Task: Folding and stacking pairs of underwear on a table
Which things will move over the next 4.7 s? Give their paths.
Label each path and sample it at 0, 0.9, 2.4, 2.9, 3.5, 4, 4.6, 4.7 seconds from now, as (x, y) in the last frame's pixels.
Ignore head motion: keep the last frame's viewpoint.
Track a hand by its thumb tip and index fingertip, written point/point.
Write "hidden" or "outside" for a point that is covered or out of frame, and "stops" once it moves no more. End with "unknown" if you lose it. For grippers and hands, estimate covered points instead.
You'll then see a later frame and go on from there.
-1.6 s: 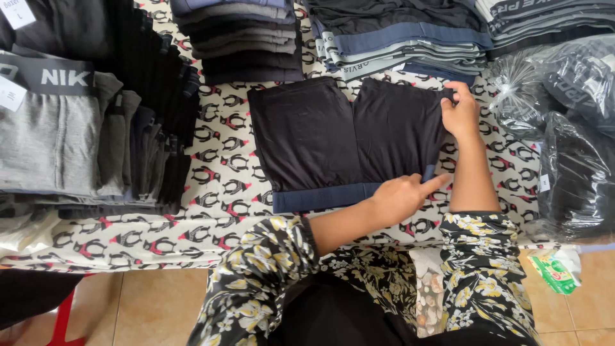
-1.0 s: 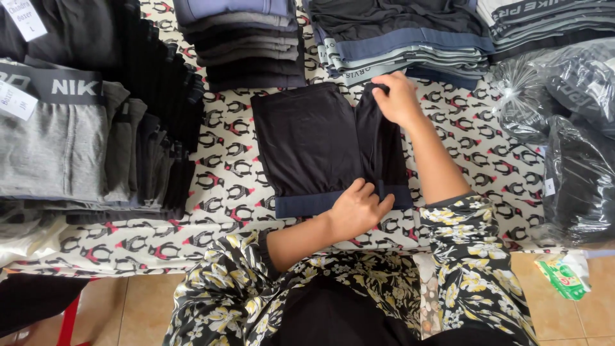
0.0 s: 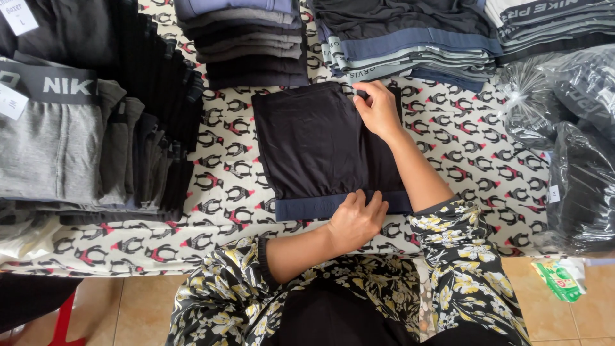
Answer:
black boxer briefs with navy waistband: (332, 152) (333, 151) (330, 152) (331, 151) (334, 151) (342, 151) (363, 147) (362, 147)
left hand: (379, 208)/(382, 203) (380, 212)/(389, 194) (369, 213)/(367, 203) (362, 215)/(360, 208) (282, 155)/(271, 146) (281, 132)/(288, 123) (358, 137)/(363, 127) (352, 132)/(357, 123)
right hand: (357, 98)/(353, 86) (387, 97)/(378, 89) (376, 192)/(374, 165) (373, 192)/(364, 173) (365, 200)/(367, 174) (364, 203)/(368, 175) (368, 203)/(368, 174) (370, 200)/(370, 173)

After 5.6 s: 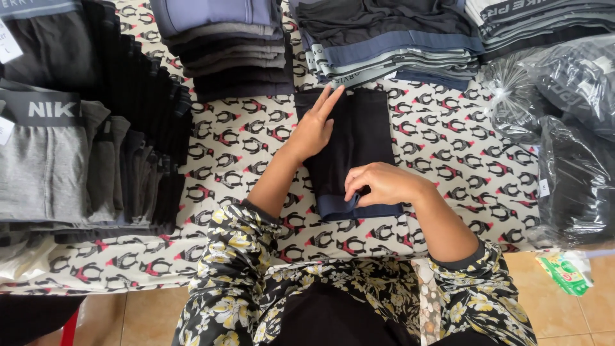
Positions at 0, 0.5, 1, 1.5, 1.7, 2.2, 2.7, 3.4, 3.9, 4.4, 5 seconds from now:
left hand: (330, 123)/(342, 87) (350, 199)/(344, 193) (345, 219)/(358, 194) (358, 219)/(376, 205) (358, 220)/(376, 204) (357, 219)/(375, 206) (358, 219)/(376, 206) (357, 224)/(376, 208) (356, 224)/(375, 208) (356, 224)/(376, 208) (354, 221)/(370, 202)
right hand: (355, 206)/(351, 202) (362, 204)/(352, 197) (360, 183)/(359, 180) (358, 134)/(358, 129) (351, 107)/(356, 106) (348, 100)/(351, 98) (330, 125)/(327, 112) (322, 140)/(327, 112) (340, 98)/(342, 94) (332, 96)/(330, 93) (307, 139)/(309, 114)

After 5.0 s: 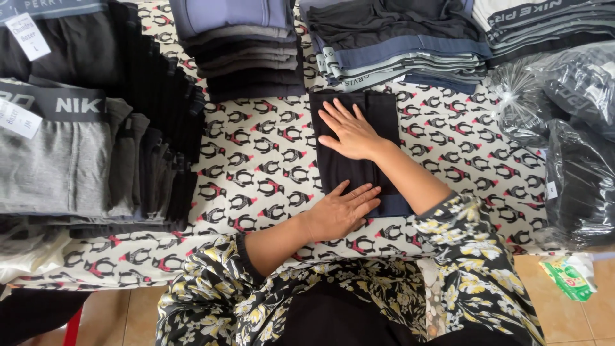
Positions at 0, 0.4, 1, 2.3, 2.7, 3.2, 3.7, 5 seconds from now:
left hand: (364, 220)/(380, 202) (365, 221)/(380, 202) (366, 220)/(378, 202) (344, 218)/(356, 211) (348, 223)/(363, 209) (331, 221)/(355, 209) (350, 211)/(353, 205) (333, 146)/(335, 142)
right hand: (318, 138)/(320, 114) (354, 160)/(349, 128) (367, 177)/(359, 156) (369, 214)/(374, 201) (368, 213)/(369, 202) (373, 220)/(373, 202) (372, 222)/(373, 203) (373, 161)/(362, 152)

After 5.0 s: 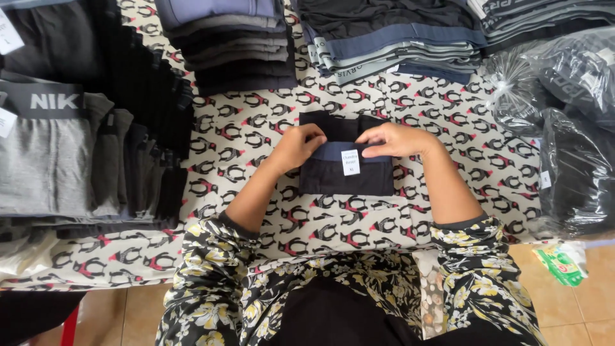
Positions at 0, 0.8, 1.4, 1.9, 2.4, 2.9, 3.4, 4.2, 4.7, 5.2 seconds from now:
black boxer briefs with navy waistband: (346, 159) (342, 144) stops
left hand: (324, 139)/(326, 136) (309, 122)/(304, 106) (308, 121)/(307, 103) (306, 120)/(301, 100) (304, 145)/(299, 155) (307, 156)/(301, 162) (301, 137)/(296, 137) (317, 181)/(316, 173) (337, 165)/(328, 130) unknown
right hand: (365, 154)/(354, 145) (373, 123)/(376, 111) (378, 126)/(381, 111) (382, 124)/(383, 106) (382, 136)/(393, 114) (383, 128)/(390, 109) (384, 119)/(388, 115) (375, 179)/(377, 174) (378, 121)/(387, 111) (379, 122)/(384, 108)

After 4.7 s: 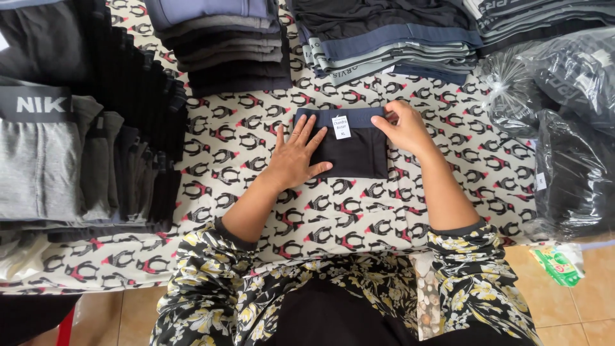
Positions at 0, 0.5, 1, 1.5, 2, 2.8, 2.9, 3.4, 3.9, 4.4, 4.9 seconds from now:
right hand: (374, 122)/(384, 111) (375, 122)/(380, 108) (339, 155)/(349, 116) (339, 158)/(347, 117) (339, 159)/(345, 118) (362, 145)/(360, 119) (367, 125)/(365, 117) (373, 123)/(379, 113) (377, 125)/(379, 110) (375, 124)/(384, 114) (379, 123)/(393, 132)

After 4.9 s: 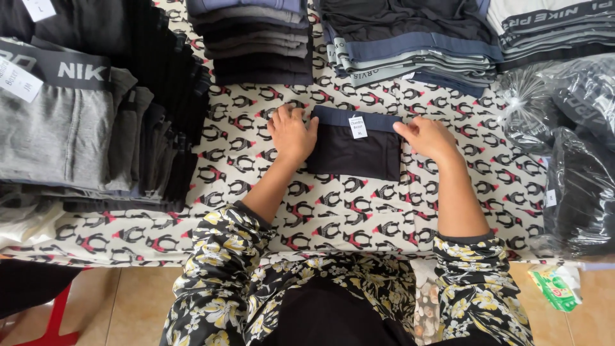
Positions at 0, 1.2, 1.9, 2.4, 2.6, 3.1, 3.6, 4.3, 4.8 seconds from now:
black boxer briefs with navy waistband: (355, 144) (354, 139) (340, 134) (217, 134) (88, 128) (32, 99) (63, 109) (25, 100) (25, 100)
left hand: (317, 120)/(303, 116) (312, 116)/(308, 110) (288, 117)/(301, 116) (114, 130)/(139, 132) outside outside outside (147, 40)/outside (319, 135)/(316, 117)
right hand: (397, 125)/(409, 136) (388, 121)/(399, 114) (382, 113)/(389, 93) (300, 111)/(294, 114) (203, 126)/(189, 114) (92, 109)/(62, 73) (113, 104)/(102, 67) (190, 98)/(184, 54) (351, 60)/(360, 47)

